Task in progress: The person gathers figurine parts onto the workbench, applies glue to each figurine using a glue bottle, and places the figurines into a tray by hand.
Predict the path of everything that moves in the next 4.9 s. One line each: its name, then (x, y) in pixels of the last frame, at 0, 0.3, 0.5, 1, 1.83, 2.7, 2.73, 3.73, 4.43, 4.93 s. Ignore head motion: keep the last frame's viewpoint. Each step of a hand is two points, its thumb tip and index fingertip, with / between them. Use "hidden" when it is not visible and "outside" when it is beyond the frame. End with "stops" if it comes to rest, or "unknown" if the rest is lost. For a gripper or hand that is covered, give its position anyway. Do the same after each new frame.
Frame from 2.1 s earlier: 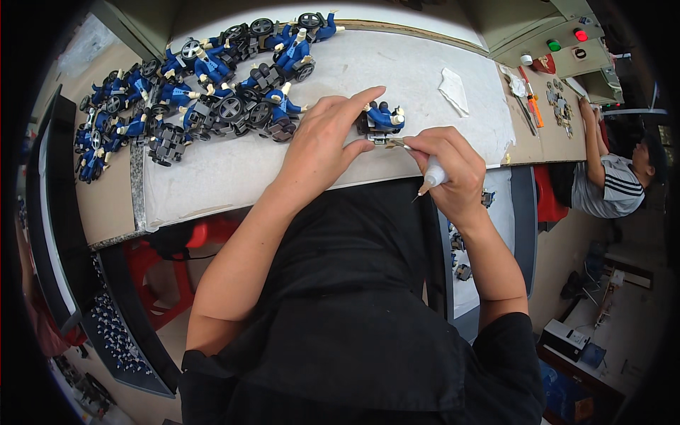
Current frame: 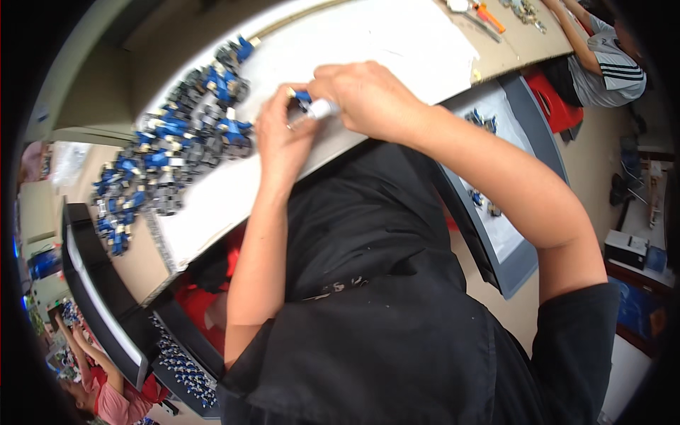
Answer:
white glue bottle: (321, 108) (391, 93) (410, 100) (401, 114) (442, 137) (418, 169) (418, 168) (486, 215) (511, 227) (439, 158)
blue wheelchair figurine: (301, 102) (335, 119) (346, 131) (355, 145) (362, 133) (377, 154) (377, 155) (463, 204) (512, 211) (509, 210)
blue wheelchair figurine: (236, 137) (236, 137) (236, 137) (236, 137) (236, 137) (236, 137) (236, 137) (236, 137) (236, 137) (277, 150)
small tan plastic part: hidden (339, 131) (349, 143) (362, 160) (357, 146) (379, 166) (379, 169) hidden hidden hidden
left hand: (313, 116)/(306, 93) (336, 154)/(320, 97) (344, 164)/(330, 102) (359, 179)/(344, 118) (363, 171)/(344, 120) (381, 186)/(374, 122) (380, 187)/(375, 124) (439, 222)/(474, 204) (257, 172)/(240, 126) (297, 162)/(276, 148)
right hand: (332, 101)/(302, 91) (354, 117)/(362, 104) (368, 126)/(380, 115) (368, 158)/(360, 128) (394, 163)/(387, 94) (389, 183)/(385, 123) (392, 184)/(387, 123) (463, 216)/(465, 198) (502, 221)/(508, 214) (406, 160)/(406, 143)

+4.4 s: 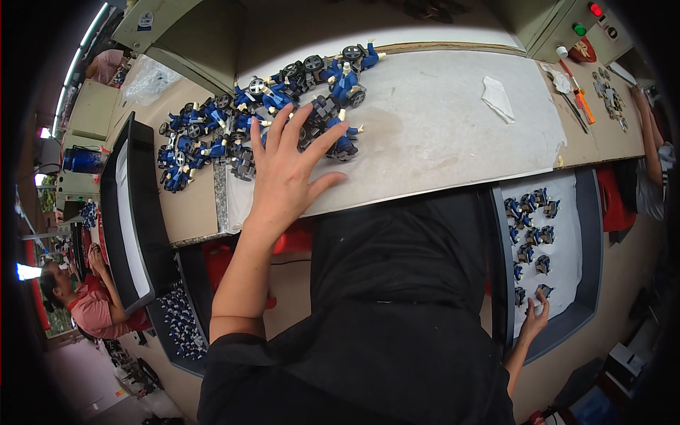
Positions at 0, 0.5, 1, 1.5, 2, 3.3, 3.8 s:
white glue bottle: (537, 307) (504, 223) (466, 150) (505, 212) (482, 212) (458, 208) (460, 206)
blue wheelchair figurine: (340, 141) (365, 160) (418, 148) (412, 152) (415, 149) hidden (411, 149)
left hand: (337, 172)/(339, 124) (378, 178)/(365, 158) (424, 177)/(414, 122) (408, 180)/(412, 130) (402, 177)/(405, 133) unknown
right hand: (530, 299)/(538, 294) (474, 214)/(481, 199) (433, 148)/(434, 126) (493, 217)/(503, 188) (462, 219)/(490, 204) (436, 214)/(465, 199) (441, 213)/(466, 199)

